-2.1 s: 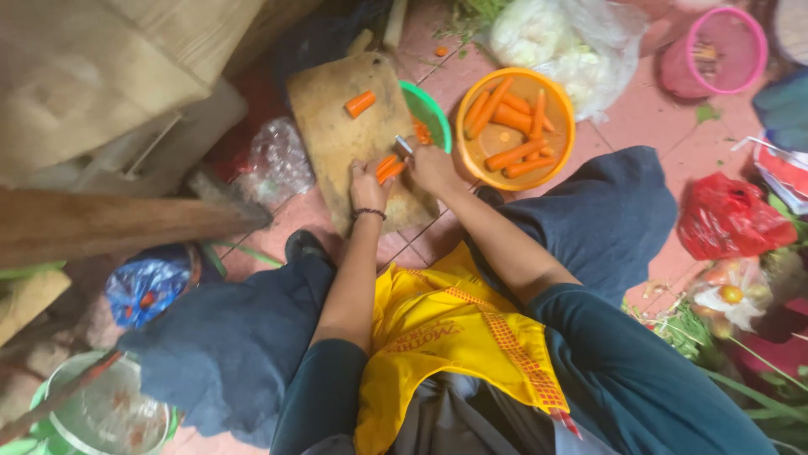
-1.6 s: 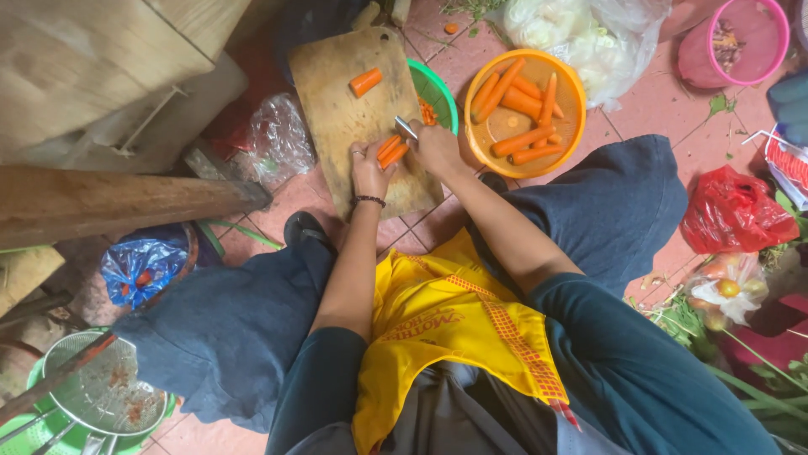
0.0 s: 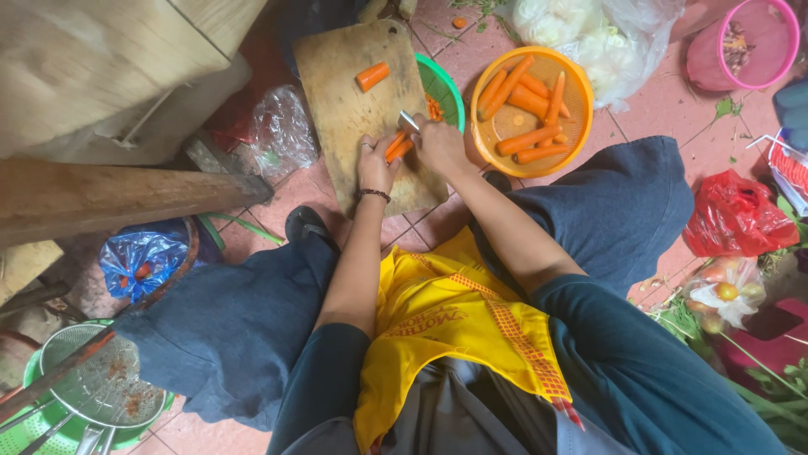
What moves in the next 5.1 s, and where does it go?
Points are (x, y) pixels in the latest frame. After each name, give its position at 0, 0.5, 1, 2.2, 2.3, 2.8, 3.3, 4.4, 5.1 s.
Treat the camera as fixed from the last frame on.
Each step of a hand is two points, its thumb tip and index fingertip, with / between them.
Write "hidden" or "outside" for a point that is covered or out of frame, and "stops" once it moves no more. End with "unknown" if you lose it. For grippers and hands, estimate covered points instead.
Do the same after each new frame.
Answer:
kitchen knife: (410, 123) (400, 126) (397, 125) (388, 130) (385, 136) (388, 128) (394, 121) (423, 125) (468, 98)
bunch of carrot sticks: (398, 147) (396, 147) (395, 149) (388, 151) (388, 151) (385, 148) (386, 147) (392, 140) (427, 100)
left hand: (397, 161)/(395, 135) (396, 158)/(397, 135) (397, 157)/(394, 136) (394, 154)/(388, 142) (392, 151)/(388, 141) (388, 158)/(384, 146) (389, 155)/(383, 143) (394, 158)/(380, 133) (411, 97)/(404, 73)
right hand: (415, 137)/(421, 126) (416, 141)/(411, 125) (403, 139)/(406, 129) (397, 140)/(402, 131) (396, 144)/(399, 136) (393, 142)/(399, 130) (394, 137)/(402, 124) (417, 127)/(430, 116) (467, 102)/(476, 91)

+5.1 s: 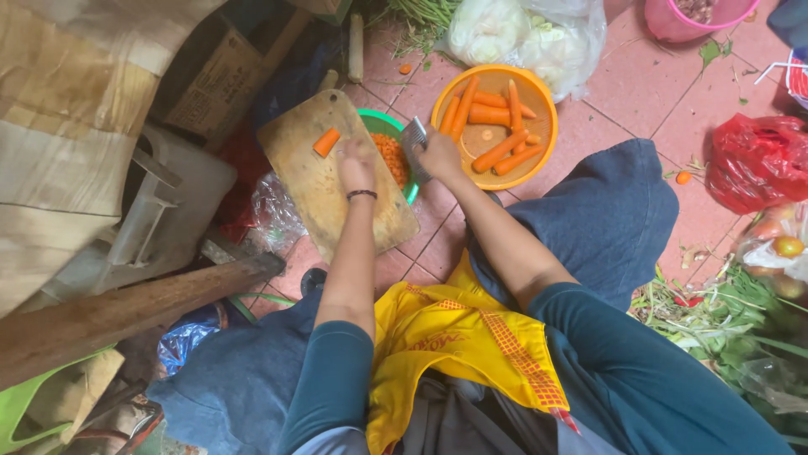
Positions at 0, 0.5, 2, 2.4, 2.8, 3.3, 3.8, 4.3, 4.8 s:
kitchen knife: (417, 142) (399, 184) (352, 196) (371, 179) (355, 190) (353, 193) (359, 195) (353, 200) (348, 201)
thick carrot chunk: (327, 142) (348, 158) hidden (364, 204) (364, 204) (356, 207) (359, 207) hidden hidden
left hand: (372, 153)/(358, 136) (344, 169)/(342, 149) (359, 197)/(357, 199) (370, 210)/(366, 204) (368, 206)/(356, 199) (365, 207)/(357, 200) (366, 208)/(358, 204) (361, 208)/(353, 205) (361, 205)/(355, 201)
right hand: (417, 145)/(423, 133) (399, 187)/(401, 170) (373, 208)/(352, 183) (376, 193)/(363, 155) (369, 204)/(351, 173) (368, 205)/(349, 180) (371, 206)/(358, 187) stops

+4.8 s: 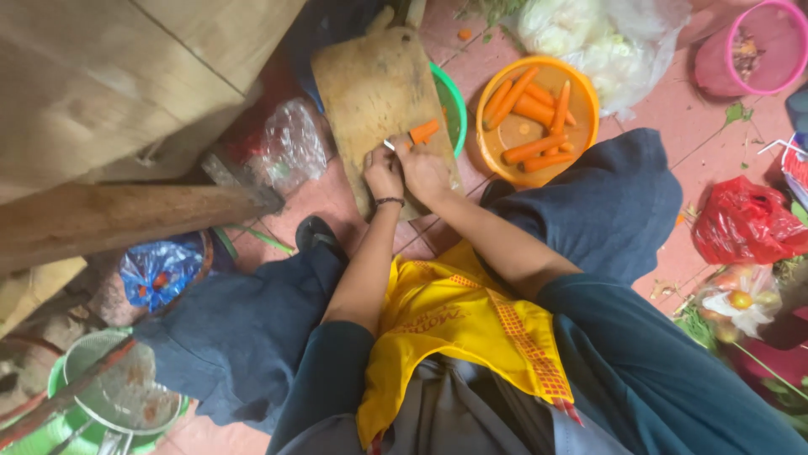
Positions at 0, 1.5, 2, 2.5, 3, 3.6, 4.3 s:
kitchen knife: (390, 147) (431, 130) (426, 138) (427, 140) (422, 139) (410, 153) (414, 146)
left hand: (394, 156)/(390, 151) (393, 171)/(401, 154) (393, 159)/(394, 153) (382, 162)/(389, 158) (404, 171)/(400, 155) stops
right hand: (406, 158)/(399, 138) (436, 150)/(429, 126) (431, 154)/(430, 133) (431, 158)/(431, 133) (429, 158)/(425, 136) (425, 170)/(418, 151) (423, 160)/(423, 146)

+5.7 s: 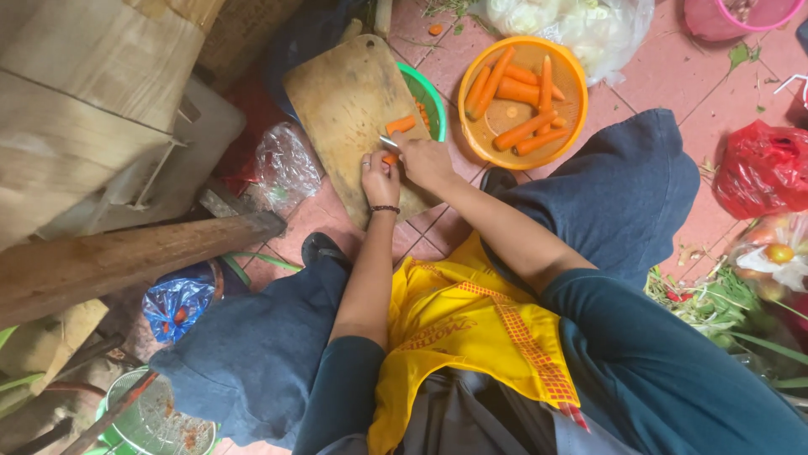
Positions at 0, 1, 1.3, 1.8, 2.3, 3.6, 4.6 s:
kitchen knife: (390, 144) (388, 149) (401, 144) (400, 140) (411, 130) (396, 149) (399, 147)
left hand: (392, 164)/(389, 154) (394, 164)/(389, 157) (400, 167)/(396, 162) (405, 168)/(392, 151) (408, 174)/(398, 152) (395, 164)/(388, 155) (398, 163)/(394, 161)
right hand: (402, 157)/(399, 142) (402, 159)/(398, 145) (404, 156)/(407, 138) (409, 156)/(410, 138) (417, 145)/(421, 128) (407, 163)/(403, 144) (410, 157)/(407, 146)

